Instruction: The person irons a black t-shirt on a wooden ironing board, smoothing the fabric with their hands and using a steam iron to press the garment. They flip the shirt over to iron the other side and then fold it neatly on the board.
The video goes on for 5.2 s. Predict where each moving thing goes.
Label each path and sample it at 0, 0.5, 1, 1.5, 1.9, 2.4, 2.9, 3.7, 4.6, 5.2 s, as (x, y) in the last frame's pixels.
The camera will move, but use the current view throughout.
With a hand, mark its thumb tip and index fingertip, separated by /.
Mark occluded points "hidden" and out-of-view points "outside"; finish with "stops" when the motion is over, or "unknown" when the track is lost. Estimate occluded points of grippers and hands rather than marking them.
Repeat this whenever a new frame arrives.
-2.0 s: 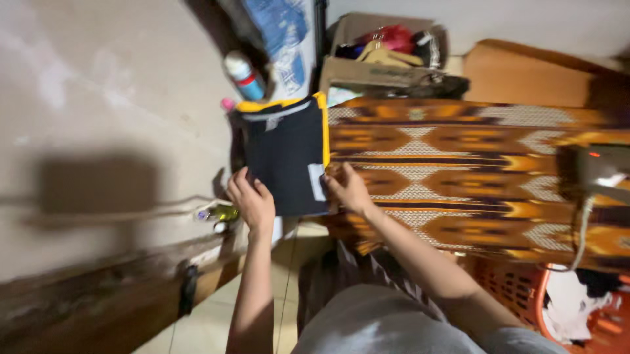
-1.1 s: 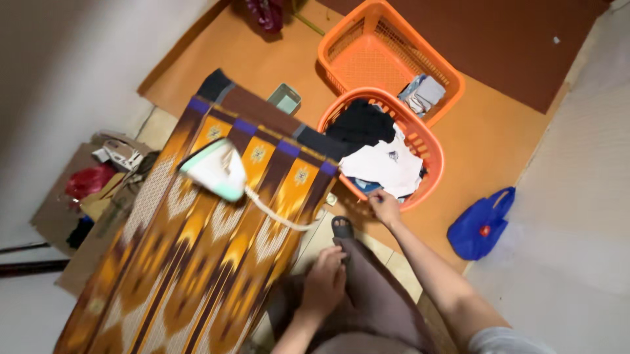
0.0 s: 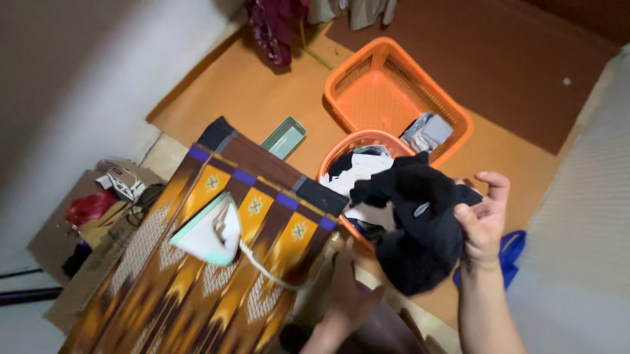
black t-shirt with small white logo: (418, 221) hidden outside outside outside (174, 304) (176, 299) outside outside outside
white and mint green iron: (211, 231) (211, 231) (211, 231) (211, 231) (211, 231) (211, 231) (270, 161) (285, 153) stops
left hand: (382, 283)/(350, 241) (312, 344)/(312, 330) outside outside (169, 337)/(172, 344) (161, 342)/(169, 345) (158, 346)/(172, 346) (127, 327)/(132, 324) outside (116, 308)/(121, 317)
right hand: (455, 210)/(473, 187) outside (18, 194)/(44, 189) (306, 213)/(315, 203) (308, 230)/(328, 222) (288, 211)/(310, 192) (295, 154)/(305, 146) (278, 211)/(288, 202) (305, 229)/(313, 216) (229, 155)/(244, 134)

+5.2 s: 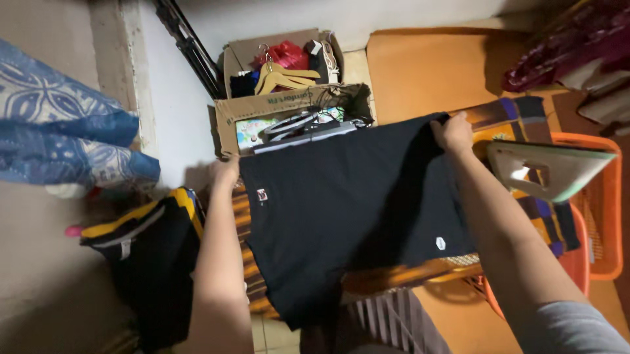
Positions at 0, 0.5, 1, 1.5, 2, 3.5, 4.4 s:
black t-shirt with small white logo: (349, 202) (341, 198) (349, 195) (353, 207) (354, 202) (353, 189) (346, 197)
white and mint green iron: (543, 169) (543, 169) (543, 169) (534, 156) (398, 257) (308, 261) (407, 234)
left hand: (237, 155)/(228, 164) (280, 173)/(260, 156) (350, 261)/(330, 228) (328, 284)/(325, 257) (326, 293)/(326, 266) (275, 268)/(268, 270) (258, 227)/(250, 232)
right hand: (432, 122)/(457, 118) (394, 163)/(404, 140) (479, 227)/(496, 211) (533, 172)/(543, 164) (380, 260)/(386, 242) (293, 276)/(302, 253) (399, 231)/(417, 211)

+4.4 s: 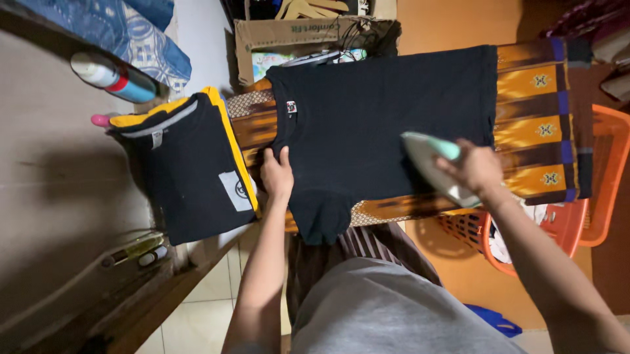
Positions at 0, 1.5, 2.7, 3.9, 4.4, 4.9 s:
white and mint green iron: (440, 167) (431, 111) (400, 194) (335, 203) (341, 208) (348, 215)
left hand: (285, 147)/(274, 153) (303, 211)/(296, 209) (304, 191)/(278, 186) (311, 125)/(305, 118) (302, 218)/(306, 220) (292, 201)/(293, 203)
right hand: (433, 163)/(452, 147) (437, 100)/(448, 112) (390, 180)/(402, 176) (321, 196)/(337, 188) (328, 201)/(342, 191) (337, 207)/(351, 198)

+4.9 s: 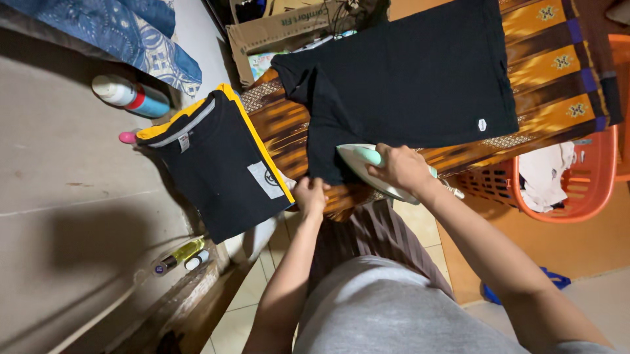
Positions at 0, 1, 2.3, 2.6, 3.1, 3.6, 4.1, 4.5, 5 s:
black t-shirt with small white logo: (404, 87) (401, 85) (393, 77) (379, 92) (385, 94) (393, 88) (390, 89) (398, 95) (438, 1)
white and mint green iron: (382, 170) (341, 177) (445, 91) (462, 61) (519, 36) (550, 66) (590, 37) (594, 46) (594, 46)
left hand: (319, 178)/(321, 180) (304, 190)/(306, 188) (327, 116)/(317, 123) (316, 124)/(309, 131) (324, 117)/(314, 122) (326, 102)/(314, 109) (314, 113)/(309, 118) (308, 143)/(301, 147) (268, 15)/(263, 20)
right hand: (368, 168)/(380, 157) (326, 191)/(331, 173) (418, 97)/(426, 81) (444, 58)/(461, 50) (507, 20)/(525, 19) (539, 52)/(557, 51) (538, 56)/(544, 55) (496, 107)/(506, 104) outside

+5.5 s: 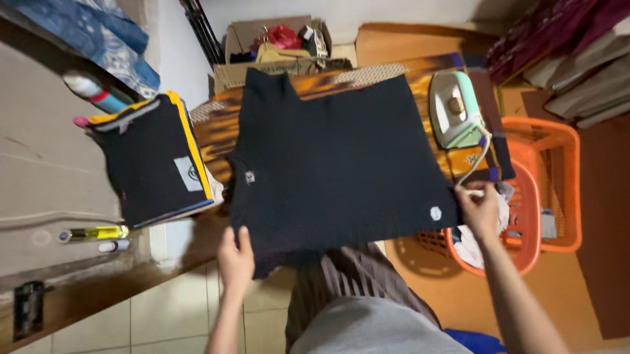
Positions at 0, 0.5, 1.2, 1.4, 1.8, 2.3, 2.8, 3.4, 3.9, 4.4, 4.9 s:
black t-shirt with small white logo: (335, 167) (335, 164) (323, 157) (318, 154) (325, 154) (319, 154) (322, 148) (327, 153) (327, 161) (321, 154) (320, 152)
white and mint green iron: (456, 110) (456, 110) (433, 118) (363, 167) (256, 154) (284, 182) (280, 170) (328, 148) (343, 111) (378, 147) (376, 103)
left hand: (245, 228)/(240, 232) (266, 242)/(260, 239) (240, 180)/(235, 182) (238, 181)/(234, 184) (234, 178)/(234, 184) (235, 177)/(232, 180) (235, 178)/(232, 181) (268, 131)/(268, 124) (291, 125)/(285, 118) (293, 122)/(288, 119) (292, 120)/(288, 116)
right hand: (458, 188)/(469, 189) (440, 200)/(447, 202) (435, 103)/(443, 107) (364, 165)/(373, 153) (244, 154)/(254, 145) (281, 185)/(287, 175) (271, 169)/(282, 164) (323, 155)/(326, 144) (339, 115)/(343, 105) (376, 158)/(376, 146) (375, 102)/(383, 96)

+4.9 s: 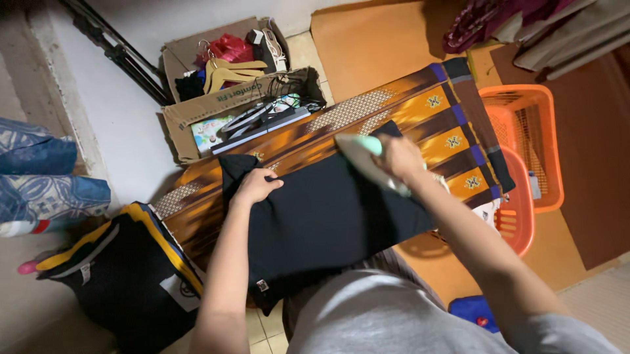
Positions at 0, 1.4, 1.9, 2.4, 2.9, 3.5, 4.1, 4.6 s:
black t-shirt with small white logo: (320, 211) (326, 205) (329, 210) (338, 203) (337, 200) (340, 203) (336, 220) (333, 247)
white and mint green iron: (374, 160) (378, 180) (376, 188) (400, 150) (425, 162) (449, 159) (469, 158) (469, 158)
left hand: (281, 184)/(276, 177) (314, 170)/(305, 175) (312, 167)/(303, 173) (311, 166)/(304, 170) (310, 165)/(303, 169) (313, 169)/(304, 172) (235, 216)/(222, 218) (259, 245)/(255, 250)
right hand: (372, 156)/(379, 146) (374, 176)/(381, 168) (373, 189)/(379, 180) (402, 141)/(408, 137) (433, 154)/(438, 151) (457, 150)/(464, 149) (376, 167)/(378, 141) (397, 234)/(405, 228)

